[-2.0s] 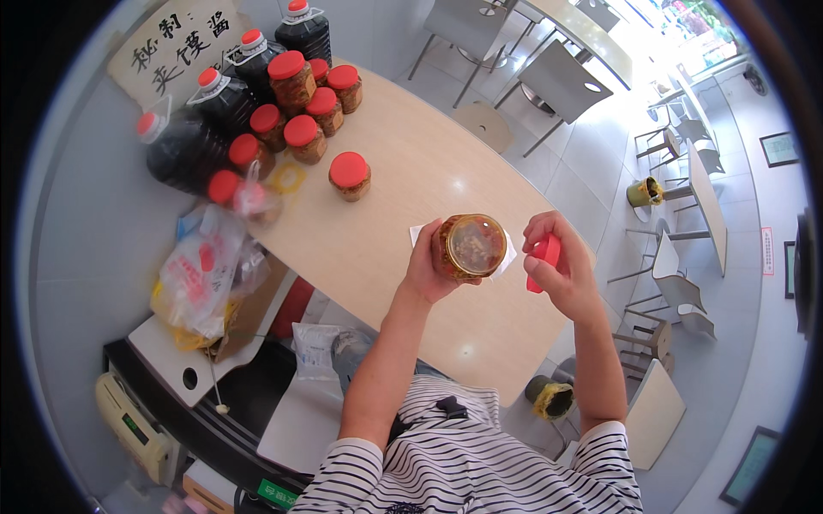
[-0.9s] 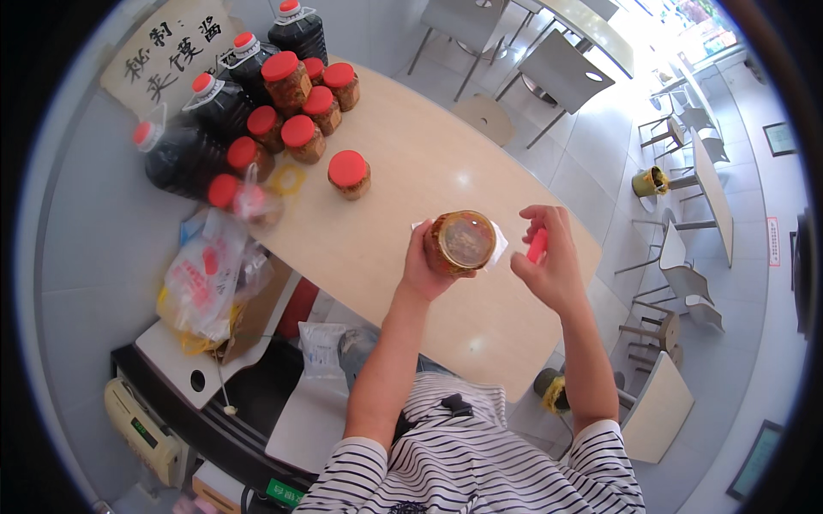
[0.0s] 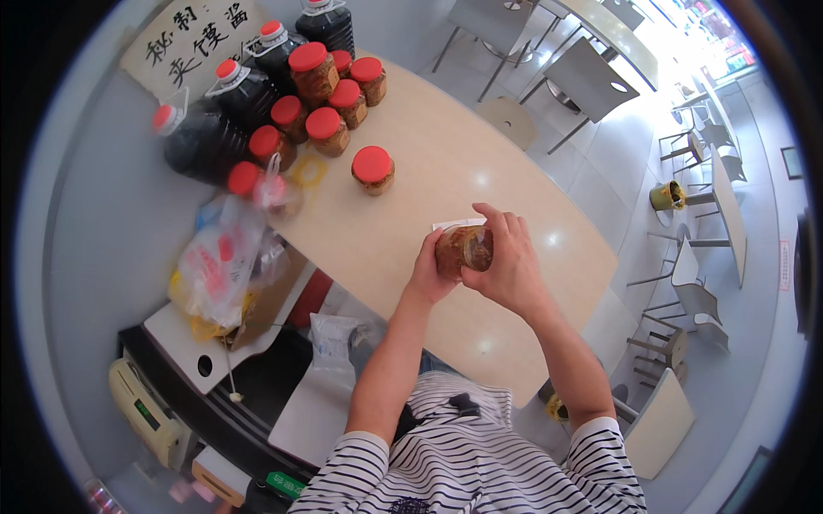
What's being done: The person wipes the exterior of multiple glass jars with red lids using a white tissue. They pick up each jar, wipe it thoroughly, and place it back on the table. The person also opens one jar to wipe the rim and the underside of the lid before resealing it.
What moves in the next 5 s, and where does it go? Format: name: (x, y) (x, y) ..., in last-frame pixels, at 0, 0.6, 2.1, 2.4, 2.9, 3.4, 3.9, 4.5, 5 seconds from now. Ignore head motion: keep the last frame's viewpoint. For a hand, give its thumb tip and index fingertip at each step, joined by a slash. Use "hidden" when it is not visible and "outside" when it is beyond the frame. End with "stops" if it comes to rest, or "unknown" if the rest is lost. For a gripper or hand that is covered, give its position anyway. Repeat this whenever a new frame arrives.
open glass jar of sauce: (464, 252) (464, 237) (471, 237) stops
red jar lid: (491, 274) (491, 284) (490, 279) (493, 279) (505, 284) (489, 242) (495, 236) stops
left hand: (438, 229)/(469, 226) (386, 240)/(390, 232) (474, 258)/(462, 217) (472, 258)/(462, 217) (446, 262)/(432, 213) (374, 243)/(367, 216) (363, 181)/(370, 149) (308, 80)/(322, 44) (290, 68)/(303, 41)
right hand: (469, 266)/(478, 208) (469, 249)/(477, 208) (485, 292)/(496, 263) (485, 290)/(501, 264) (496, 293)/(515, 269) (487, 256)/(496, 225) (419, 217)/(433, 180) (380, 153)/(387, 129) (421, 200)/(424, 181)

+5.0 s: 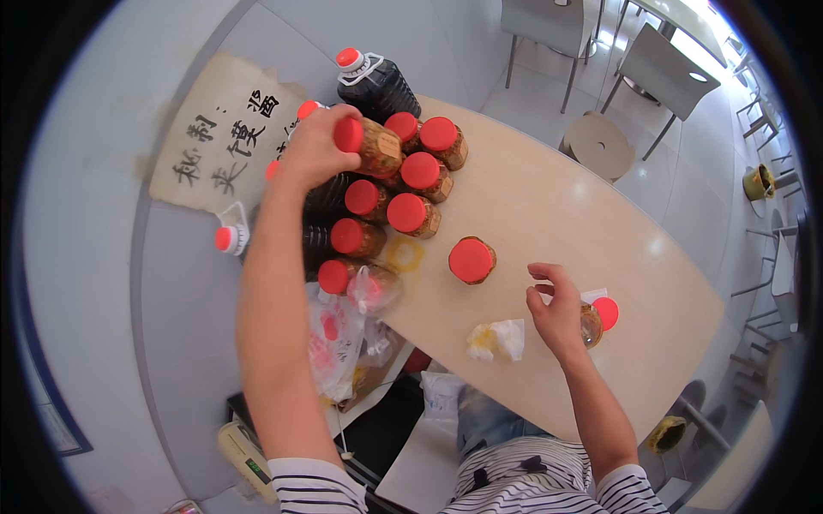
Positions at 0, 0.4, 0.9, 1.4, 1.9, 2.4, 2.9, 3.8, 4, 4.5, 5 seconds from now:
red-lidded glass sauce jar: (368, 144) (357, 144) (484, 187) (573, 216) stops
left hand: (351, 158)/(353, 120) (328, 160)/(340, 109) (437, 201)/(466, 146) (556, 227)/(580, 192) (562, 233)/(562, 192) (570, 235)/(567, 193) (459, 189)/(449, 155) (444, 155)/(457, 124) (449, 151)/(458, 121) (468, 129)/(438, 119) (398, 148)/(414, 117)
right hand: (528, 290)/(530, 268) (511, 298)/(510, 275) (531, 281)/(549, 237) (550, 235)/(565, 187) (544, 235)/(562, 193) (541, 233)/(561, 190) (565, 238)/(592, 180) (447, 166)/(455, 124) (439, 161)/(454, 122) (439, 160)/(453, 118) (428, 150)/(438, 102)

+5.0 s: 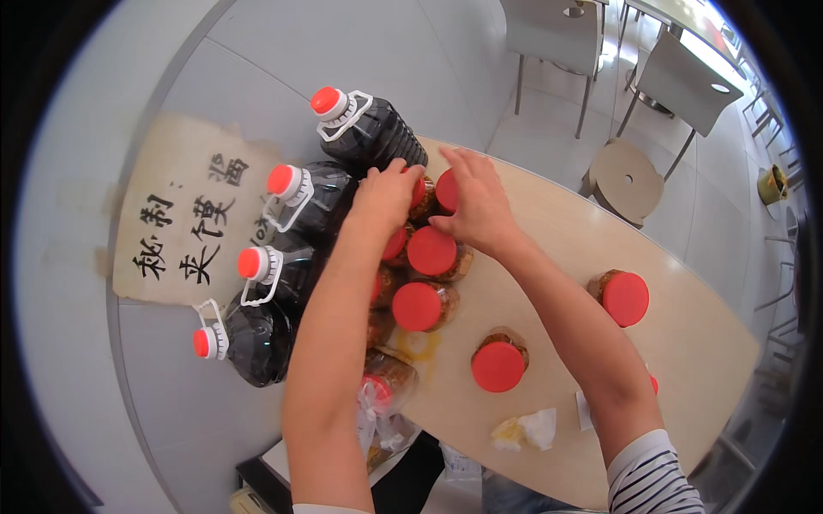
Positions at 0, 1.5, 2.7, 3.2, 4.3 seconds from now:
red-lidded glass sauce jar: (449, 191) (507, 210) stops
red-lidded glass sauce jar: (418, 193) (430, 188) (494, 251) (542, 302) (546, 298)
left hand: (400, 211)/(417, 170) (433, 206)/(416, 170) (465, 270)/(506, 195) (513, 312)/(549, 272) (434, 255)/(441, 222)
right hand: (437, 215)/(445, 152) (443, 220)/(430, 174) (469, 284)/(486, 179) (508, 311)/(539, 263) (529, 314)/(567, 269)

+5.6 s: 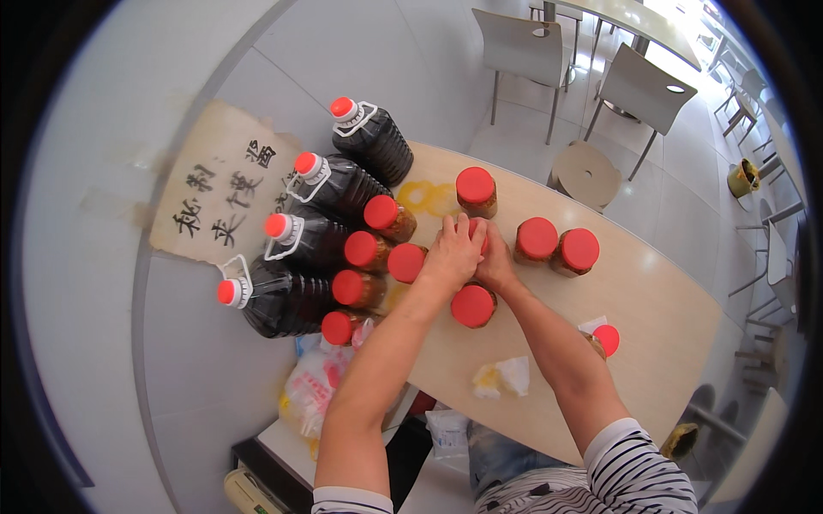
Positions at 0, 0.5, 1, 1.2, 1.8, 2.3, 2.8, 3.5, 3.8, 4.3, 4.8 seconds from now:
red-lidded glass sauce jar: (409, 263) (409, 263) (409, 263) (409, 263) (437, 272) (441, 270) (444, 267) (443, 264) (439, 272) stops
left hand: (478, 255)/(478, 222) (485, 239)/(459, 216) (390, 219)/(396, 198) (397, 226)/(397, 198) (424, 286)/(445, 254) (431, 288)/(455, 268) (446, 288)/(453, 263) (458, 269)/(435, 242) (430, 283)/(436, 246) (432, 257)/(422, 223) (402, 227)/(408, 203)
right hand: (458, 254)/(474, 221) (453, 253)/(468, 218) (479, 266)/(501, 224) (483, 282)/(492, 247) (425, 292)/(451, 247) (426, 292)/(446, 251) (426, 289)/(445, 252) (427, 283)/(445, 247) (425, 292)/(448, 245) (434, 295)/(461, 250) (437, 254)/(444, 218)

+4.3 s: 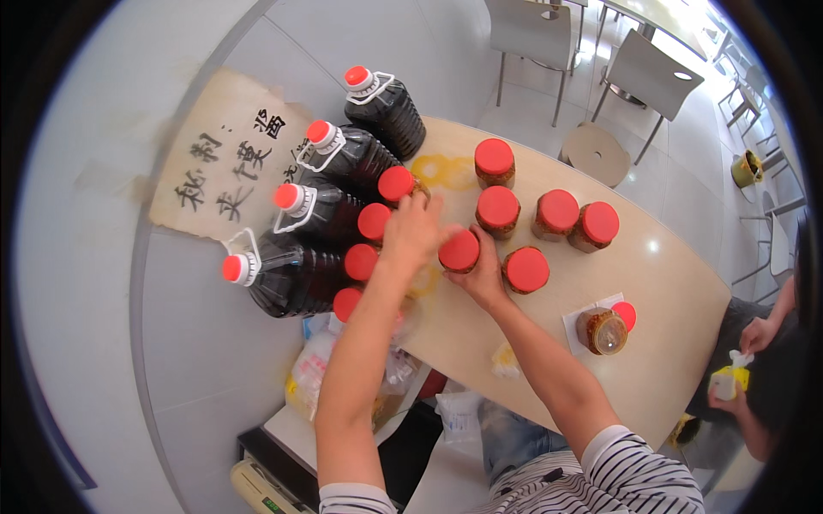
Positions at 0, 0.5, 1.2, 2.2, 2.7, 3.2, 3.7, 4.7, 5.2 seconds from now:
red-lidded glass sauce jar: (401, 188) (411, 198) (431, 192) stops
red-lidded glass sauce jar: (375, 222) (375, 222) (375, 222) (381, 228) (384, 223) (448, 329) (489, 316) (468, 309) (468, 309)
glass sauce jar: (364, 262) (364, 262) (364, 262) (364, 262) (364, 262) (364, 262) (364, 262) (372, 271) (383, 260)
red jar lid: (360, 262) (360, 262) (360, 262) (360, 262) (360, 262) (360, 262) (360, 262) (364, 253) (393, 248)
left hand: (446, 233)/(436, 198) (414, 203)/(419, 178) (438, 208)/(439, 177) (382, 234)/(387, 207) (377, 233)/(388, 204) (430, 336)/(442, 293) (480, 327)/(483, 290) (363, 268)/(369, 248) (391, 270)/(394, 233)
right hand: (447, 273)/(475, 226) (454, 228)/(462, 191) (424, 221)/(432, 177) (437, 205)/(444, 155) (448, 294)/(437, 277) (436, 340)/(449, 283) (463, 322)/(476, 285) (456, 323)/(457, 296) (389, 271)/(397, 228)

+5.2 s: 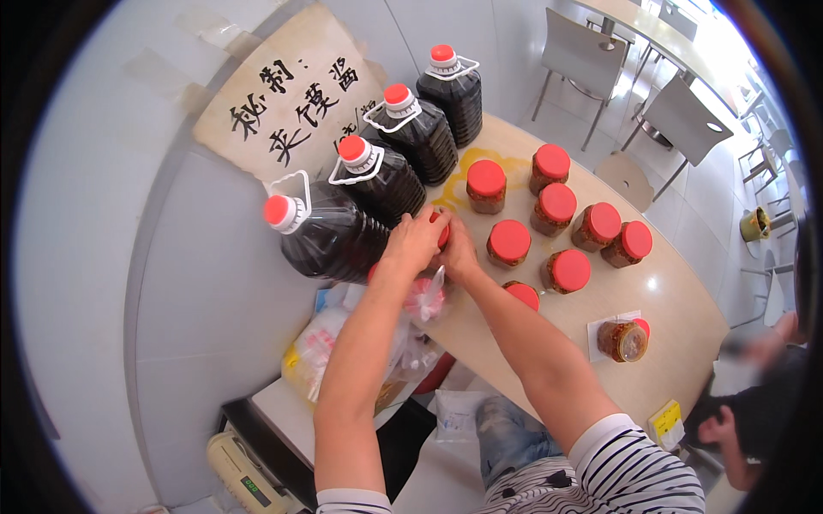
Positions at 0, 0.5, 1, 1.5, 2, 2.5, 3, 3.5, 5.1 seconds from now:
red jar lid: (438, 229) (439, 228) (438, 228) (437, 228) (437, 229) (435, 229) (434, 226) (432, 227) (413, 221)
left hand: (432, 251)/(442, 214) (440, 248)/(446, 213) (443, 248)/(442, 213) (444, 243)/(437, 215) (444, 249)/(429, 209) (443, 245)/(422, 214) (441, 243)/(416, 216) (439, 245)/(415, 217) (426, 239)/(401, 204)

